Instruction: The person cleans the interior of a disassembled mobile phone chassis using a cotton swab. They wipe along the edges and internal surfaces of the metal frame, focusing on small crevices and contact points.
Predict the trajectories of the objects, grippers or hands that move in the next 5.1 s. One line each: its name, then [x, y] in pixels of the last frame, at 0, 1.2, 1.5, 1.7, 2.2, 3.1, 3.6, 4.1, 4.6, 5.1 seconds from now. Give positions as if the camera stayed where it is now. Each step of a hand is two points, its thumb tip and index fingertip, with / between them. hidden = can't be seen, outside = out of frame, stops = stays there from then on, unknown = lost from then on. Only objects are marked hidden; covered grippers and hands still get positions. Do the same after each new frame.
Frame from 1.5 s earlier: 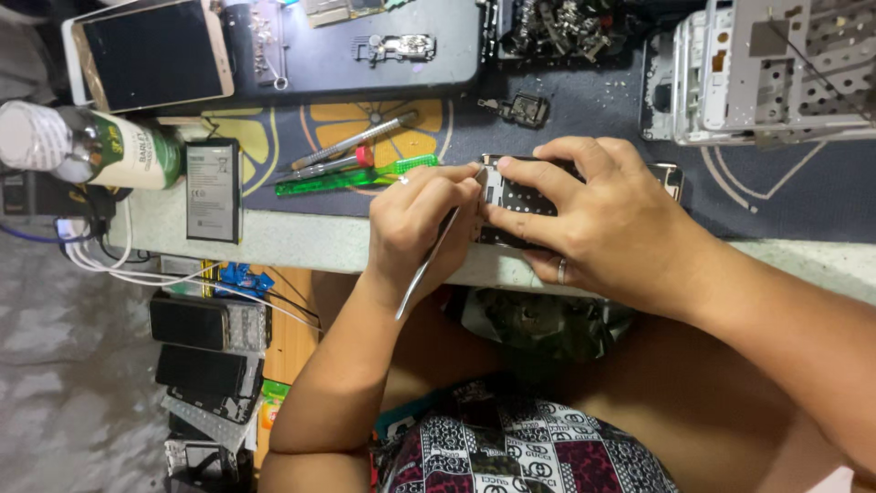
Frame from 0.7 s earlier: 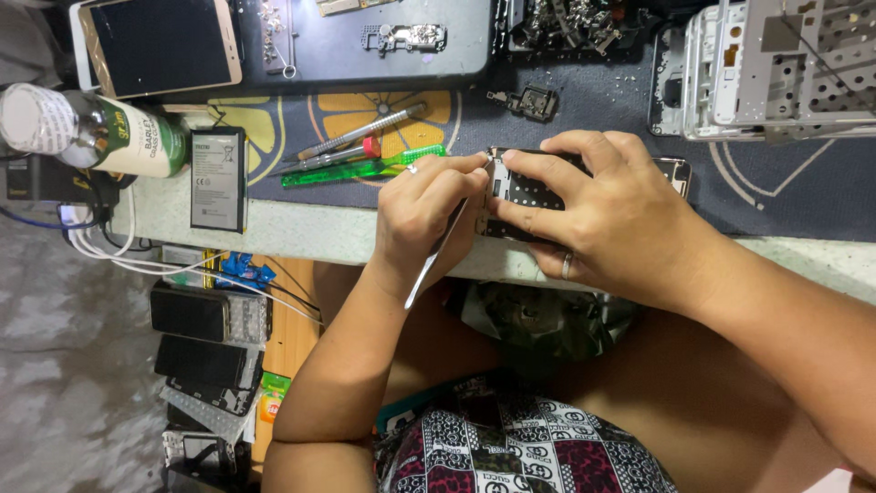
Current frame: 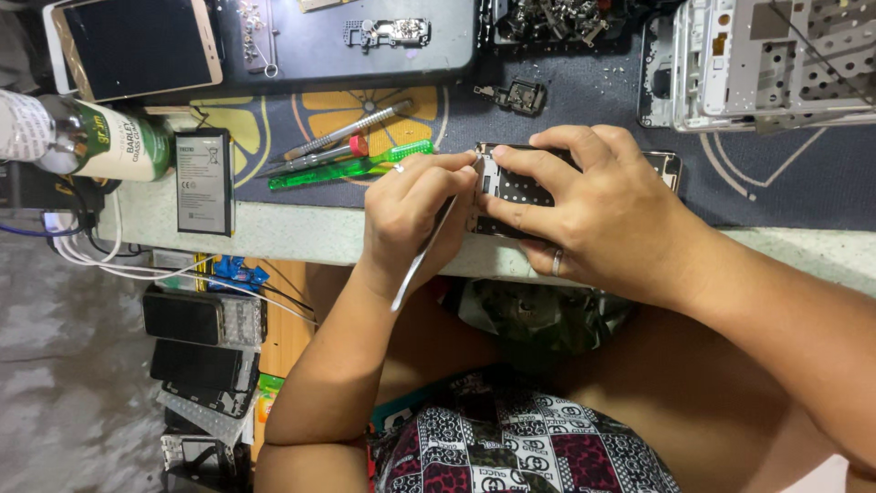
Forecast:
perforated metal phone chassis: [578, 193] [579, 194] [581, 197] [579, 193] [572, 190] [565, 169] [559, 188] [559, 188] [569, 182] [543, 205]
thin metal pry tool: [433, 236] [441, 234] [447, 234] [443, 241] [436, 275] [446, 268] [427, 269] [368, 251] [351, 240] [355, 232]
left hand: [470, 178]/[466, 179] [473, 168]/[466, 180] [474, 170]/[468, 180] [474, 173]/[468, 181] [469, 216]/[469, 212] [466, 217]/[474, 192] [469, 212]/[460, 203] [433, 204]/[418, 194] [409, 199]/[403, 187] [411, 193]/[407, 179]
right hand: [531, 247]/[493, 204] [536, 249]/[494, 207] [538, 251]/[494, 206] [539, 250]/[496, 205] [528, 243]/[513, 194] [492, 135]/[501, 123] [608, 224]/[603, 214] [516, 371]/[536, 349] [520, 241]/[492, 162] [538, 275]/[475, 244]

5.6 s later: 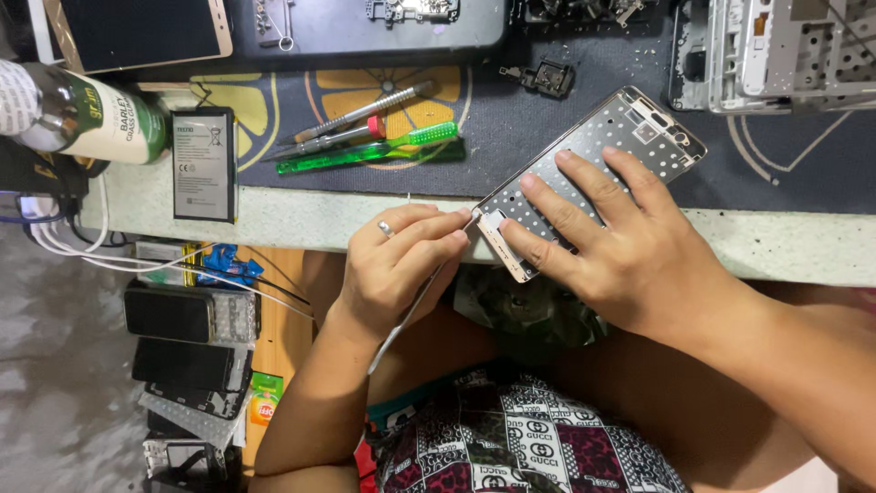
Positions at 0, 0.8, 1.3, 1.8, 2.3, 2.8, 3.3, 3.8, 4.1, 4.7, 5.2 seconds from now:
thin metal pry tool: [420, 294] [422, 292] [441, 282] [431, 294] [439, 290] [449, 274] [454, 269] [460, 273] [435, 290] [443, 278] [445, 282]
left hand: [460, 247]/[455, 238] [462, 238]/[460, 228] [474, 233]/[473, 221] [471, 232]/[463, 233] [472, 233]/[469, 232] [484, 215]/[474, 225] [490, 212]/[479, 222] [494, 216]/[490, 217] [474, 227]/[469, 234] [480, 219]/[479, 218] [477, 224]/[476, 224]

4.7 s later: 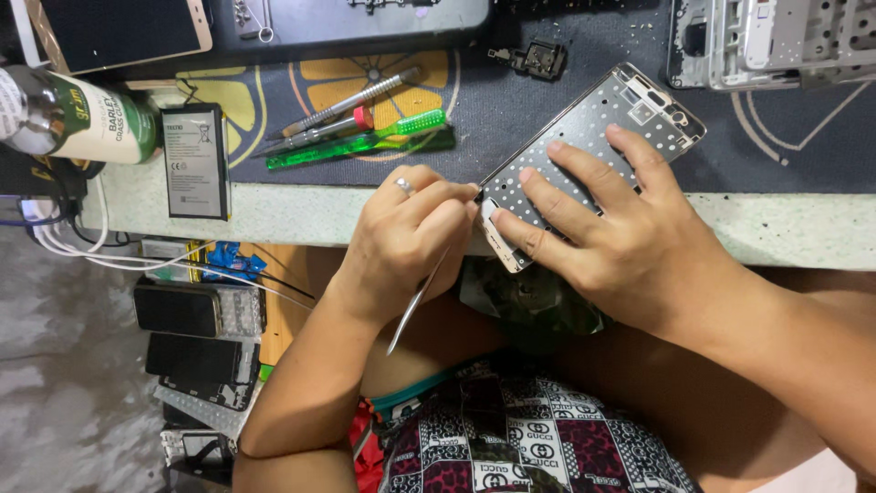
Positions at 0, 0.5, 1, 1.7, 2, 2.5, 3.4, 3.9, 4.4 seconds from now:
thin metal pry tool: [431, 277] [434, 280] [443, 265] [489, 214] [443, 268] [474, 223] [383, 219] [369, 225] [375, 212]
left hand: [470, 214]/[468, 213] [467, 219]/[464, 220] [478, 210]/[477, 209] [520, 173]/[515, 169] [479, 218]/[480, 212] [518, 189]/[515, 178] [437, 215]/[408, 195] [385, 237]/[373, 203] [366, 234]/[352, 204]
right hand: [550, 239]/[504, 211] [550, 241]/[503, 214] [551, 243]/[513, 218] [556, 251]/[541, 244] [558, 246]/[514, 222] [558, 247]/[541, 238] [558, 244]/[502, 221] [572, 229]/[504, 216] [563, 226]/[505, 198]

